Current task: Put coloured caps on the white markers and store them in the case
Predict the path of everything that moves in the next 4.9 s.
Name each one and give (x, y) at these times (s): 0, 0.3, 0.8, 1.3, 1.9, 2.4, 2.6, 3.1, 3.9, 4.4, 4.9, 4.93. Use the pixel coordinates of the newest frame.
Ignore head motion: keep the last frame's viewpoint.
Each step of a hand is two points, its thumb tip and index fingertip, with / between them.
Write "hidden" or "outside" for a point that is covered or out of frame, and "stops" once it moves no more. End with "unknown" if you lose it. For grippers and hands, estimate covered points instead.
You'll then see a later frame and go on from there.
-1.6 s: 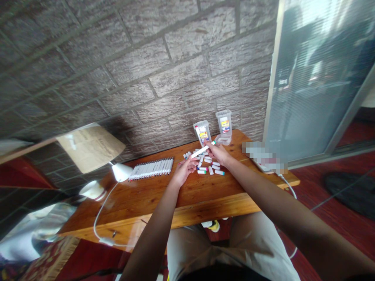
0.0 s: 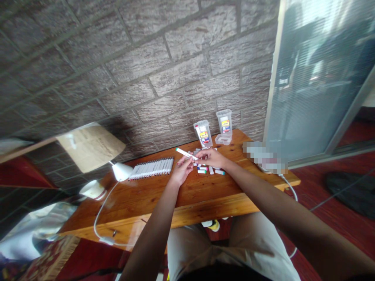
white marker with green caps: (187, 155) (187, 155) (187, 153) (198, 146) (201, 147) (206, 131) (206, 131) (206, 129) (202, 122) (203, 129) (203, 132) (203, 132)
right hand: (195, 163)/(194, 161) (195, 163)/(194, 162) (195, 163)/(193, 162) (197, 154)/(197, 147) (206, 138)/(207, 142) (214, 133)/(212, 131) (213, 135)/(212, 130) (214, 130)/(212, 128) (198, 115)/(201, 117) (199, 122)/(198, 118) (200, 125)/(199, 125) (200, 125)/(199, 125)

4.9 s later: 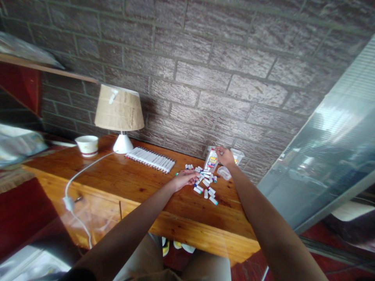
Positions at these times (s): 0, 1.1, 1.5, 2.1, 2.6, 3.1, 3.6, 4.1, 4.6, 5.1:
white cap with green end: (178, 174) (178, 174) (178, 174) (178, 174) (178, 174) (178, 174) (181, 175) (185, 175) (189, 176) (189, 176)
left hand: (200, 175)/(200, 176) (198, 180)/(193, 185) (198, 180)/(193, 186) (198, 180)/(194, 186) (198, 180)/(193, 186) (198, 180)/(193, 186) (190, 169)/(189, 170) (188, 173)/(183, 166) (187, 168)/(189, 168) (186, 169)/(188, 170)
right hand: (217, 150)/(215, 150) (211, 170)/(210, 179) (209, 171)/(208, 180) (204, 176)/(204, 175) (203, 178)/(203, 177) stops

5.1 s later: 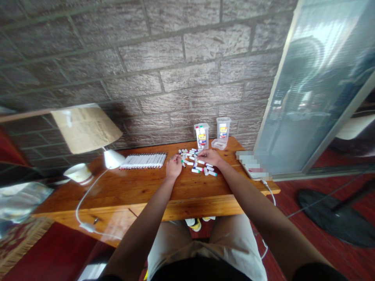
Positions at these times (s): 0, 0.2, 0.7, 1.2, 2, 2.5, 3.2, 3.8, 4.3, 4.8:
left hand: (179, 157)/(182, 157) (179, 157)/(181, 156) (184, 161)/(184, 158) (183, 161)/(182, 157) (189, 163)/(187, 164) (184, 158)/(185, 163) (188, 155)/(188, 152) (189, 157)/(189, 155) stops

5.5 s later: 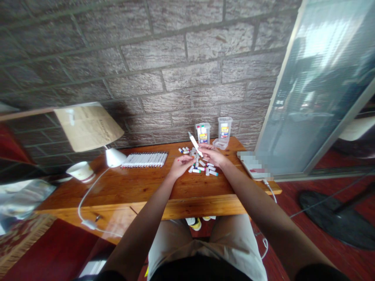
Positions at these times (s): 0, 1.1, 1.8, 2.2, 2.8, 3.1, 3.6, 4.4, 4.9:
uncapped white marker: (196, 145) (200, 143) (200, 143) (200, 143) (205, 146) (205, 147) (203, 149) (208, 146) (201, 150)
small white marker cap: hidden hidden (191, 162) (191, 163) (188, 155) stops
left hand: (196, 161)/(194, 161) (197, 166)/(195, 166) (197, 167)/(196, 164) (196, 167)/(195, 165) (191, 157)/(190, 153) (192, 158)/(190, 157) stops
right hand: (198, 150)/(196, 147) (200, 148)/(201, 144) (200, 148)/(200, 145) (200, 148)/(201, 146) (201, 145)/(205, 151) (199, 145)/(200, 149) (198, 150)/(198, 149) (201, 145)/(201, 146) (196, 151)/(196, 151)

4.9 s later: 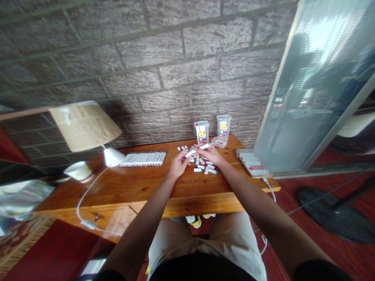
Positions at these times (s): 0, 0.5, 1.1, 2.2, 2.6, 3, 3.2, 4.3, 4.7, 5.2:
uncapped white marker: (200, 148) (199, 149) (199, 149) (201, 146) (208, 143) (206, 147) (205, 149) (202, 149) (201, 150) (205, 146)
right hand: (195, 149)/(195, 150) (194, 149)/(194, 150) (194, 150)/(193, 151) (195, 148)/(196, 150) (204, 138)/(203, 147) (204, 138)/(203, 146) (203, 139)/(201, 143) (192, 154)/(191, 152) (192, 153)/(191, 152) (194, 149)/(195, 148)

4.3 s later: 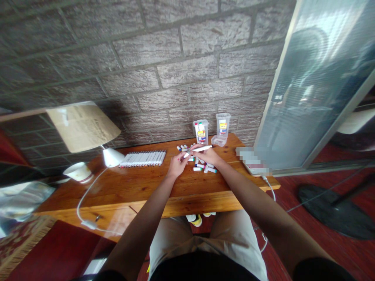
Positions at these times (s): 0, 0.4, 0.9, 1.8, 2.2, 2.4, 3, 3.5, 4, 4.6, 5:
uncapped white marker: (202, 148) (201, 148) (205, 145) (208, 141) (207, 141) (207, 143) (197, 152) (191, 160) (186, 157) (186, 150) (184, 151)
left hand: (190, 156)/(191, 155) (190, 157)/(191, 154) (191, 156)/(191, 156) (193, 158)/(192, 156) (194, 162)/(192, 159) (193, 161)/(192, 158) (192, 161)/(192, 159) (193, 162)/(193, 161) (191, 149)/(190, 152) (183, 149)/(194, 154) (181, 148)/(189, 155)
right hand: (191, 153)/(191, 151) (191, 152)/(190, 151) (193, 148)/(194, 147) (199, 140)/(201, 150) (198, 141)/(201, 150) (199, 142)/(198, 142) (197, 144)/(194, 141) (188, 160)/(188, 155) (185, 151)/(183, 151) (184, 141)/(183, 142) (184, 148)/(182, 147)

